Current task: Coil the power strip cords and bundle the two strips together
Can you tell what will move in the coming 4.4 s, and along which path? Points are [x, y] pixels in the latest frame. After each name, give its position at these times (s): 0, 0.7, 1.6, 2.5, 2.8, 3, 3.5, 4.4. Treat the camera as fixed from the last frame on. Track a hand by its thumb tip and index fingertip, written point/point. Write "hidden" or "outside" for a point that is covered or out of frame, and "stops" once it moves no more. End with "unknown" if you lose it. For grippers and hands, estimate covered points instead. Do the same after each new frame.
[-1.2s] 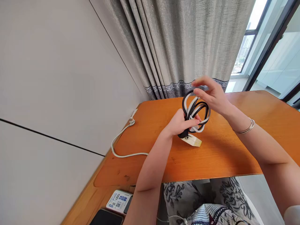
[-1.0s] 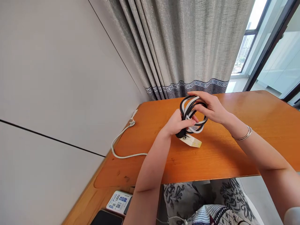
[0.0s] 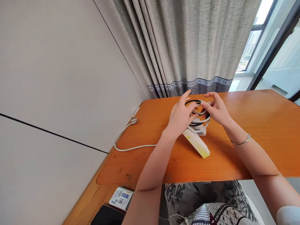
cream power strip with black cord: [197, 142] [206, 157] [197, 147] [200, 159] [200, 151] [197, 147] [199, 141] [188, 161]
white power strip with blue sockets and white cord: [200, 130] [212, 133] [216, 134] [224, 145] [214, 131] [213, 129] [216, 128] [204, 138]
left hand: [196, 114]/[196, 108] [206, 121]/[200, 126] [205, 119]/[201, 97] [213, 125]/[210, 110] [192, 104]/[195, 100] [180, 109]/[180, 109] [156, 142]/[153, 139] [195, 115]/[191, 112]
right hand: [198, 103]/[205, 98] [198, 105]/[201, 104] [204, 99]/[199, 103] [216, 91]/[213, 96] [214, 91]/[211, 96] [211, 91]/[209, 96] [212, 90]/[212, 95] [187, 107]/[188, 109]

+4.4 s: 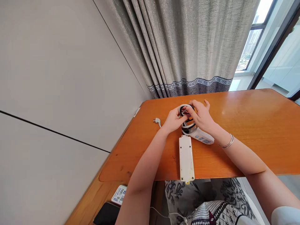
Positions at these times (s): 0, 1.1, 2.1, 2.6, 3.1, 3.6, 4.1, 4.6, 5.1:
cream power strip with black cord: [187, 159] hidden [132, 141] [137, 136] stops
white power strip with blue sockets and white cord: [202, 136] [168, 127] [156, 130] stops
right hand: [185, 106]/[187, 108] [170, 122]/[173, 121] [166, 134]/[168, 126] [196, 132]/[194, 128] [196, 133]/[194, 132] [196, 135]/[194, 134] [196, 135]/[193, 135] stops

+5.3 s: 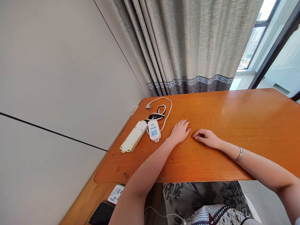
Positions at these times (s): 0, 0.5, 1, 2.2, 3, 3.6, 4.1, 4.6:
cream power strip with black cord: [134, 136] [134, 136] [134, 136] [134, 136] [157, 128] [159, 128] [173, 126] [172, 131]
white power strip with blue sockets and white cord: [154, 130] [154, 130] [154, 130] [154, 130] [182, 123] [194, 129] [192, 137] [194, 148]
left hand: [189, 128]/[189, 123] [189, 129]/[189, 122] [190, 129]/[189, 123] [178, 119]/[178, 114] [172, 108]/[170, 107] [189, 108]/[194, 94] [186, 108]/[190, 99] [189, 112]/[192, 106]
right hand: [195, 138]/[193, 138] [195, 138]/[193, 139] [195, 138]/[193, 138] [195, 138]/[193, 139] [193, 126]/[191, 120] [195, 109]/[190, 104] [194, 112]/[190, 107] [195, 115]/[193, 115]

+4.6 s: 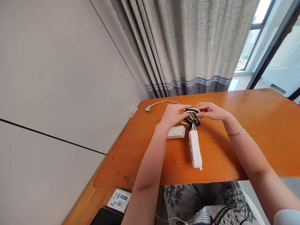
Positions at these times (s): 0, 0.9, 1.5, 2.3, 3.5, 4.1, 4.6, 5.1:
cream power strip with black cord: [173, 132] [178, 127] [185, 127] [170, 123] [179, 118] [181, 120] [182, 120] [186, 121]
white power strip with blue sockets and white cord: [195, 149] [196, 136] [204, 136] [204, 136] [214, 141] [214, 141] [214, 141] [211, 140]
left hand: [190, 114]/[192, 107] [193, 106]/[187, 102] [193, 110]/[196, 105] [168, 97]/[168, 100] [154, 88]/[155, 94] [162, 89]/[162, 95] [164, 92]/[165, 95] [169, 92]/[169, 96]
right hand: [196, 116]/[193, 116] [198, 104]/[197, 105] [228, 79]/[218, 82] [231, 86]/[230, 81] [221, 108]/[216, 111] [206, 120]/[208, 119] [219, 110]/[220, 113] [213, 102]/[214, 104]

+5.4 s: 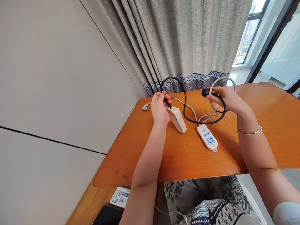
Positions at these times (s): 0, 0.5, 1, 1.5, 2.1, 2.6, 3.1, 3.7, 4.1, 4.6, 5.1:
cream power strip with black cord: [178, 120] [178, 120] [186, 130] [175, 126] [173, 123] [180, 120] [183, 128] [179, 121] [187, 131] [185, 132] [185, 143]
left hand: [164, 90]/[164, 94] [166, 91]/[166, 95] [202, 112]/[200, 106] [181, 103]/[179, 101] [177, 93]/[175, 103] [174, 92]/[173, 103] [176, 90]/[176, 100] [178, 91]/[179, 94] [198, 107]/[195, 105] [191, 98]/[190, 111] [182, 94]/[180, 113]
right hand: [205, 96]/[209, 99] [209, 103]/[223, 113] [197, 123]/[200, 124] [203, 107]/[200, 109] [215, 98]/[216, 101] [217, 107]/[215, 100] [188, 120]/[185, 113] [188, 116]/[189, 115] [190, 114]/[191, 105] [201, 101]/[199, 92] [194, 99]/[191, 105]

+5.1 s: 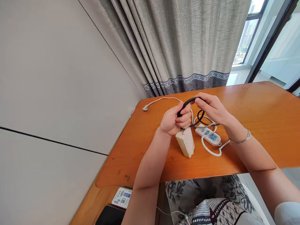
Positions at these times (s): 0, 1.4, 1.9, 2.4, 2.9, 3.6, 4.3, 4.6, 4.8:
cream power strip with black cord: [186, 142] [175, 124] [182, 135] [184, 136] [184, 135] [184, 141] [184, 142] [187, 141] [183, 134]
left hand: [182, 94]/[180, 113] [139, 88]/[159, 105] [179, 102]/[181, 116] [190, 101]/[183, 117] [178, 89]/[176, 113] [183, 95]/[181, 115] [187, 97]/[181, 119] [164, 90]/[169, 110] [141, 86]/[154, 107]
right hand: [193, 99]/[191, 105] [187, 121]/[186, 118] [185, 121]/[185, 119] [188, 117]/[189, 105] [194, 110]/[199, 102] [194, 103]/[200, 109] [196, 95]/[197, 100] [194, 98]/[187, 100] [185, 117]/[181, 107]

